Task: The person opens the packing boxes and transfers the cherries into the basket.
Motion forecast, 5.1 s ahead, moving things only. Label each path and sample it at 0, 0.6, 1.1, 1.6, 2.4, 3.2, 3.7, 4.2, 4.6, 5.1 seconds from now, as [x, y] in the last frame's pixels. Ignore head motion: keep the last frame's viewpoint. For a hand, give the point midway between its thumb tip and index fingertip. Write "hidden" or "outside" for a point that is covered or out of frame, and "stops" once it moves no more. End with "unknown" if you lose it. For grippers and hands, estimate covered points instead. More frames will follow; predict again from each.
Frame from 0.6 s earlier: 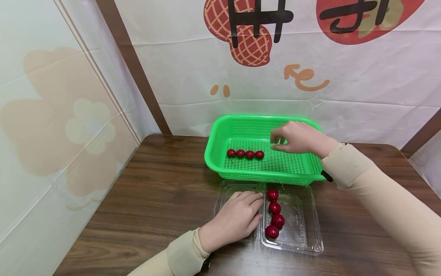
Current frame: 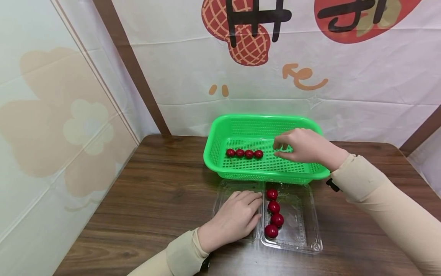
right hand: [266, 155] [270, 165] [273, 177] [274, 188] [269, 208] [268, 226] [266, 231] [264, 232] stops

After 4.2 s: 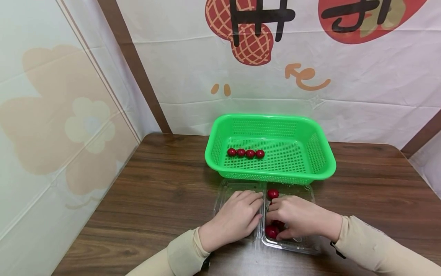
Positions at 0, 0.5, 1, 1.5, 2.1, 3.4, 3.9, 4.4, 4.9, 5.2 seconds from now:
dark red cherry: [272, 232] [272, 232] [273, 230] [274, 223] [278, 212] [286, 189] [285, 180] [280, 169] [278, 162] [276, 158]
right hand: [265, 232] [263, 232] [263, 229] [265, 223] [270, 213] [277, 190] [275, 182] [271, 172] [269, 165] [268, 161]

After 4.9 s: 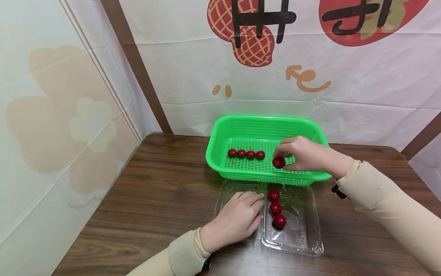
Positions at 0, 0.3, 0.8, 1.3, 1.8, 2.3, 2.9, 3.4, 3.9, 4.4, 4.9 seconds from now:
dark red cherry: [279, 163] [277, 159] [273, 153] [267, 148] [267, 145] [269, 145] [269, 145] [270, 148] [270, 150] [271, 154] [270, 155]
right hand: [270, 166] [268, 162] [264, 156] [259, 151] [258, 148] [260, 148] [261, 148] [262, 149] [263, 152] [263, 154] [262, 156]

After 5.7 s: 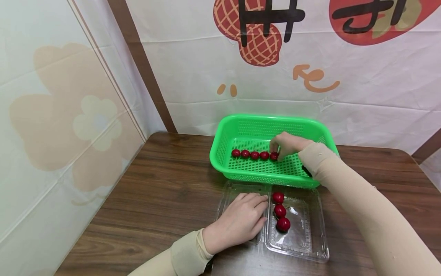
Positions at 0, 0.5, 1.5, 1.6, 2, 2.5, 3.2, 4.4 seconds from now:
right hand: [266, 157] [265, 157] [262, 153] [263, 152] [264, 150] [265, 149] [270, 154] [278, 171]

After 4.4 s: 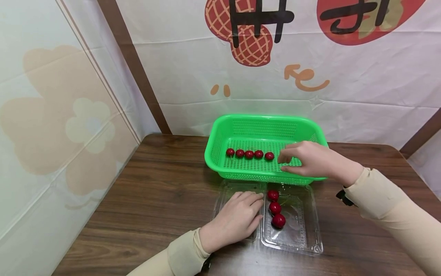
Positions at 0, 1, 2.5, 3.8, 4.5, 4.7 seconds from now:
right hand: [271, 169] [277, 191] [272, 218] [269, 221] stops

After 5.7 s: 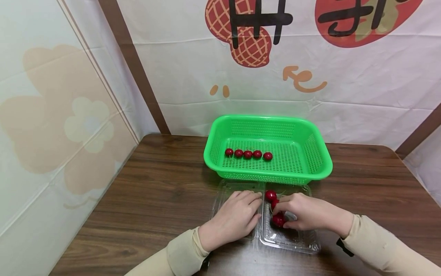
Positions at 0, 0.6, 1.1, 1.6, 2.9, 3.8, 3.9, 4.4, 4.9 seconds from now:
dark red cherry: [278, 220] [280, 217] [281, 209] [284, 201] [284, 170] [281, 157] [280, 155] [279, 152] [276, 149]
right hand: [270, 221] [270, 217] [271, 210] [273, 203] [275, 173] [272, 160] [271, 158] [271, 155] [267, 152]

